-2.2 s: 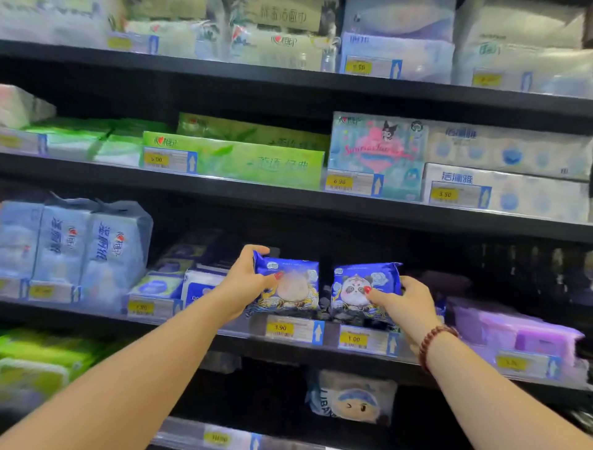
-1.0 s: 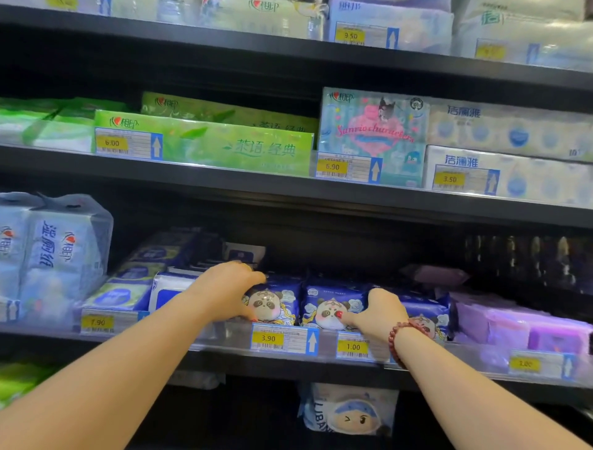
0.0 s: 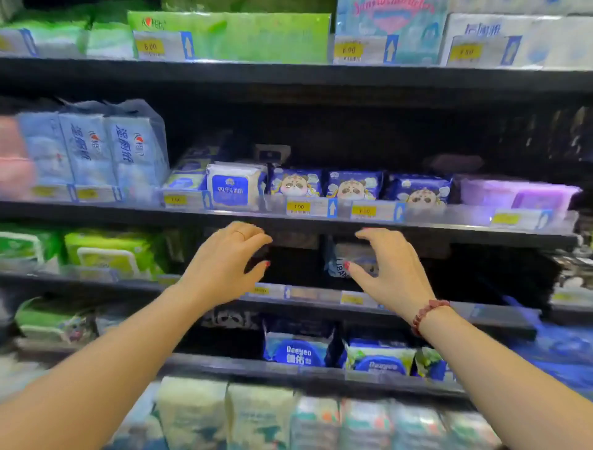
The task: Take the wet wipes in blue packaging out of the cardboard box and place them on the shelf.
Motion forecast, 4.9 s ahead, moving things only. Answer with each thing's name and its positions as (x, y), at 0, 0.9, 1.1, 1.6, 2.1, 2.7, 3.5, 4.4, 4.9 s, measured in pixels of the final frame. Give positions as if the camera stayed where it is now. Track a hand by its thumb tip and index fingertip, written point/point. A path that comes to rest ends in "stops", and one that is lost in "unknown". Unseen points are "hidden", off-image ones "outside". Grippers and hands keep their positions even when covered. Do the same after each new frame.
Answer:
blue panda wet wipes pack: hidden outside outside outside outside outside (309, 264) (334, 166) (339, 171)
blue panda wet wipes pack: hidden outside outside outside outside outside (426, 277) (431, 164) (426, 193)
left hand: (264, 266)/(266, 242) outside outside outside outside outside (305, 266)/(285, 251) (332, 166)/(308, 157) (337, 168)/(314, 161)
right hand: (346, 263)/(356, 235) outside outside outside outside outside (429, 282)/(430, 275) (431, 164)/(440, 165) (426, 194)/(455, 197)

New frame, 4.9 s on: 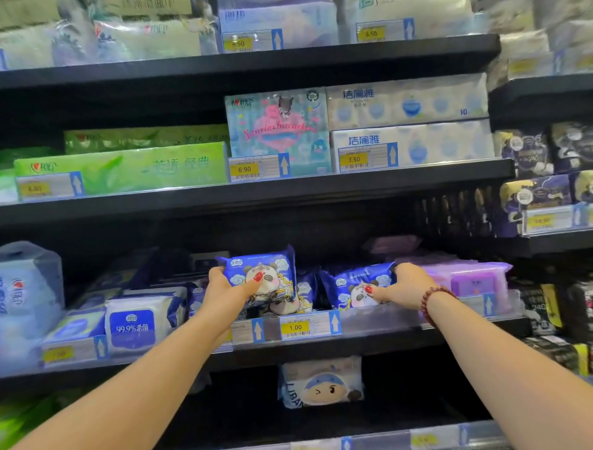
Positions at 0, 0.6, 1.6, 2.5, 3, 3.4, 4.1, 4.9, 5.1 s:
blue panda wet wipes pack: (261, 279) (296, 294) (280, 303) stops
blue panda wet wipes pack: (361, 288) (365, 289) (372, 292) stops
left hand: (260, 276)/(236, 270) (291, 300)/(272, 291) (261, 316)/(251, 289) outside outside outside outside outside outside
right hand: (363, 288)/(392, 287) (369, 285)/(391, 288) (389, 290)/(407, 280) outside outside outside outside outside outside

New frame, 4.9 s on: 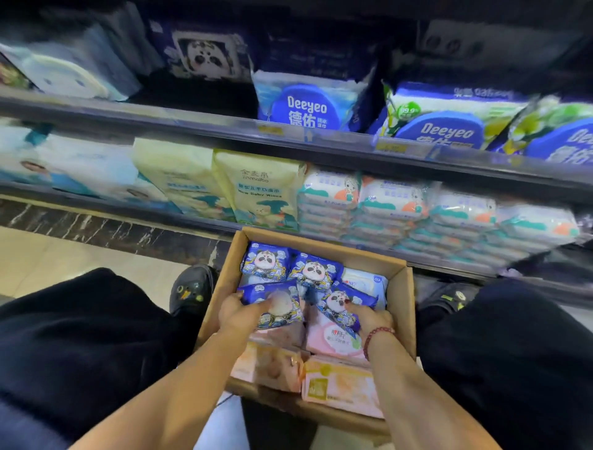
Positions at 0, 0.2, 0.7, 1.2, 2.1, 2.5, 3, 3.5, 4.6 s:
blue panda wet wipes pack: (272, 305) (259, 282) outside hidden hidden hidden hidden hidden hidden
blue panda wet wipes pack: (347, 305) (341, 278) outside hidden hidden hidden hidden hidden hidden
left hand: (274, 303)/(260, 291) (265, 283)/(251, 278) outside unknown
right hand: (341, 305)/(354, 310) (340, 287)/(345, 279) outside unknown

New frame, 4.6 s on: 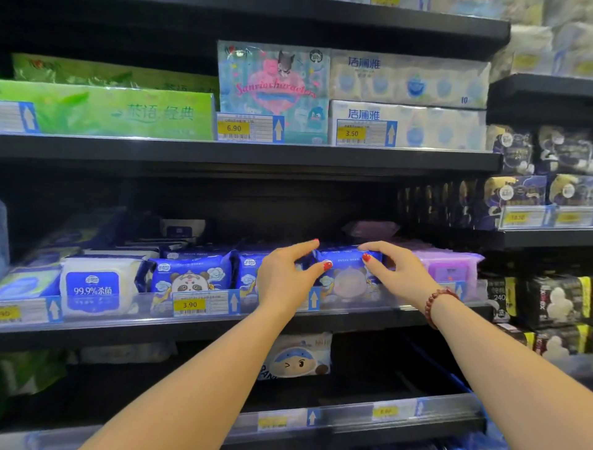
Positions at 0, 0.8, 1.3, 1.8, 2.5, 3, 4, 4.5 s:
left hand: (326, 259)/(316, 237) (284, 320)/(289, 280) outside outside outside outside outside outside
right hand: (363, 255)/(357, 246) (358, 282)/(363, 252) outside outside outside outside outside outside

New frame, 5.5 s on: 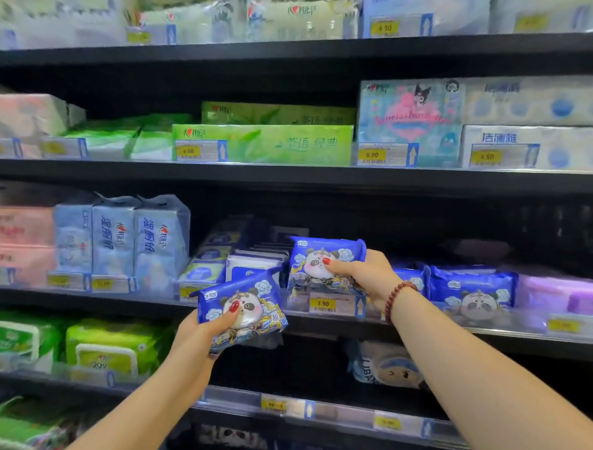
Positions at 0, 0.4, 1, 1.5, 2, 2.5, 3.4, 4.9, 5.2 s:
blue panda wet wipes pack: (243, 310) (249, 293) (254, 294) (250, 294) (267, 284) (366, 266) (398, 268) (403, 278) (404, 278)
blue panda wet wipes pack: (325, 264) (322, 266) (314, 272) (312, 278) (319, 279) (315, 282) stops
left hand: (252, 310)/(240, 299) (254, 294)/(244, 282) (251, 296)/(247, 285) (247, 296)/(243, 285) (265, 286)/(258, 277) (369, 263)/(349, 261) (385, 263)/(369, 271) (384, 276)/(376, 252) (386, 275)/(378, 253)
right hand: (321, 265)/(331, 262) (319, 270)/(333, 259) (320, 278)/(306, 245) (311, 281)/(301, 259) (318, 281)/(303, 267) (380, 280)/(385, 271) (407, 270)/(426, 277) (419, 276)/(442, 297) (421, 279)/(447, 298)

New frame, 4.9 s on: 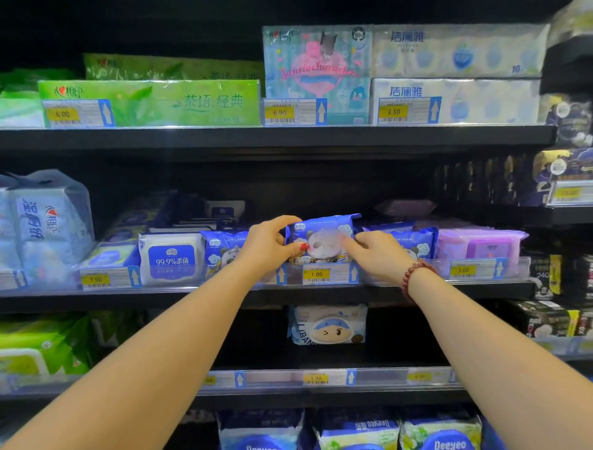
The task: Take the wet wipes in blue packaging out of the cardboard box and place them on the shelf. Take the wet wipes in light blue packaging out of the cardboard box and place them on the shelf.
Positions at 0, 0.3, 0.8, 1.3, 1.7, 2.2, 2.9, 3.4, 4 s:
left hand: (304, 241)/(298, 218) (306, 240)/(299, 218) (306, 244)/(299, 224) (309, 251)/(303, 229) (308, 253)/(299, 229) (302, 264)/(298, 228) outside outside outside
right hand: (337, 238)/(359, 256) (341, 241)/(363, 256) (334, 235)/(359, 254) (336, 244)/(355, 255) (335, 246)/(335, 227) (342, 246)/(347, 220) outside/(322, 449) outside outside

